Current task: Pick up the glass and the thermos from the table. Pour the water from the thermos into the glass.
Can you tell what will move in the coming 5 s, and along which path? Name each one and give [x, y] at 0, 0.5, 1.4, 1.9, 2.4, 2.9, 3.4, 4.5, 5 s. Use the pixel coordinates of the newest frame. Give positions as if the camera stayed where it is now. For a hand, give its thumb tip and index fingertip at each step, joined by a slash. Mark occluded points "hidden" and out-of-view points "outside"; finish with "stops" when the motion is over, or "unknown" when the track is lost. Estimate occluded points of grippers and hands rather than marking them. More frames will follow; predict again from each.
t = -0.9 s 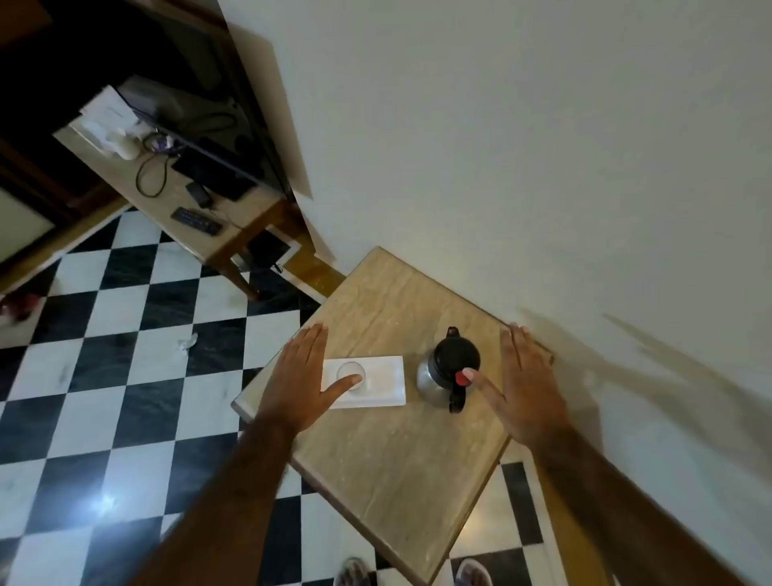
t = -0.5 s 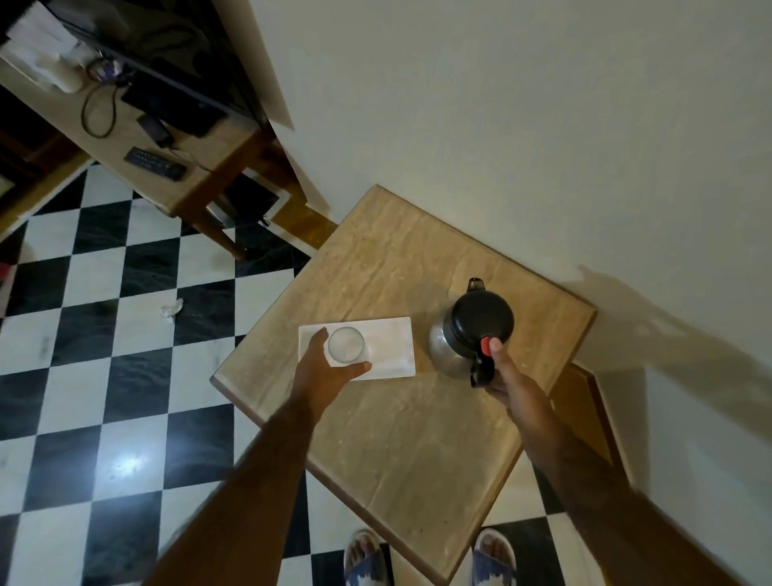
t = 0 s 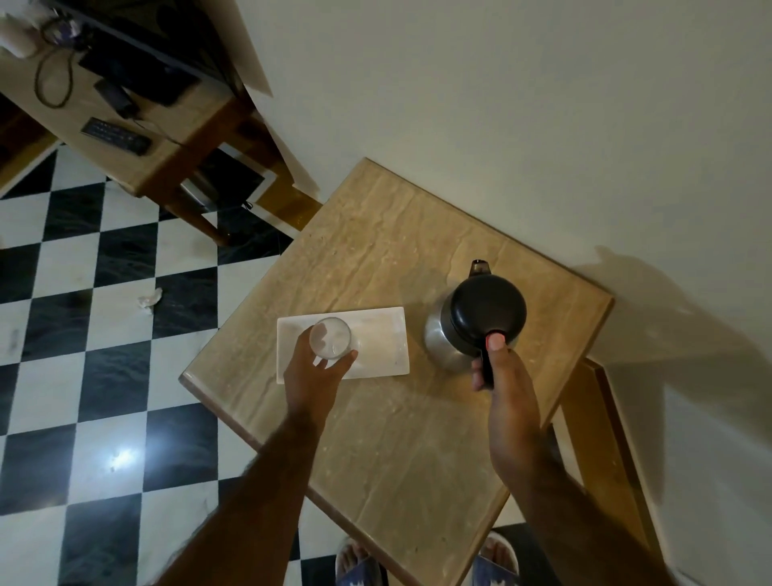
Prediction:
steel thermos with black lid: [473, 323] [502, 319] hidden hidden hidden hidden hidden hidden hidden
left hand: [357, 352]/[329, 326] [355, 341]/[319, 304] unknown
right hand: [492, 349]/[469, 360] [560, 316]/[533, 340] unknown

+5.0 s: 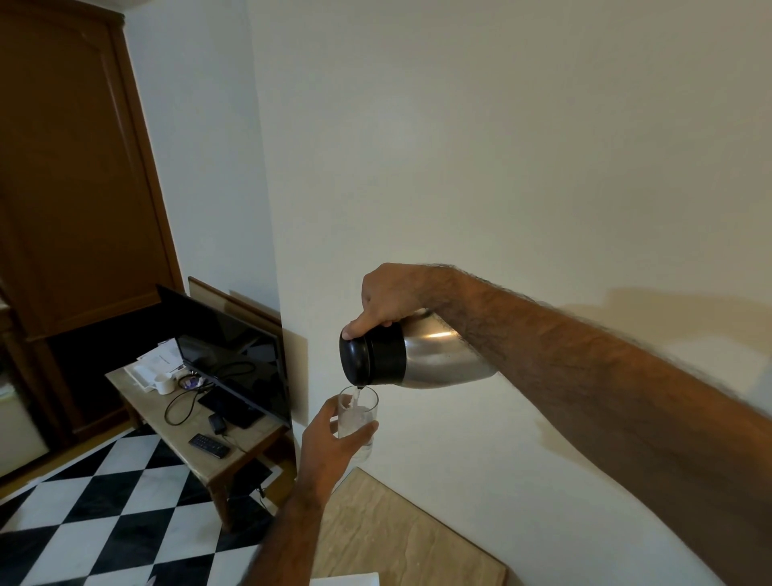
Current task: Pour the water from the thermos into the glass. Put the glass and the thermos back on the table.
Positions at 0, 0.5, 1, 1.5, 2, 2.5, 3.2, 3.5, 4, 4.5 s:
clear drinking glass: [356, 420] [356, 422] [353, 420] [354, 420] [353, 420] [363, 451] [347, 549] [345, 576] outside outside
steel thermos with black lid: [419, 353] [422, 353] [425, 357] [425, 361] [423, 399] [434, 438] [430, 526] [423, 541] [424, 560] [422, 567]
left hand: [375, 423]/[356, 400] [375, 425]/[353, 401] [372, 425]/[348, 401] [375, 425]/[350, 401] [372, 428]/[350, 405] [383, 460]/[362, 436] [363, 557]/[343, 538] outside/[342, 563] outside/[337, 577] outside/[334, 577]
right hand: [343, 334]/[388, 323] [345, 333]/[389, 323] [347, 334]/[392, 325] [352, 332]/[397, 328] [417, 308]/[439, 351] [468, 400]/[462, 424] [457, 528]/[445, 537] [450, 550]/[439, 559] [450, 576]/[441, 585] [446, 582]/outside

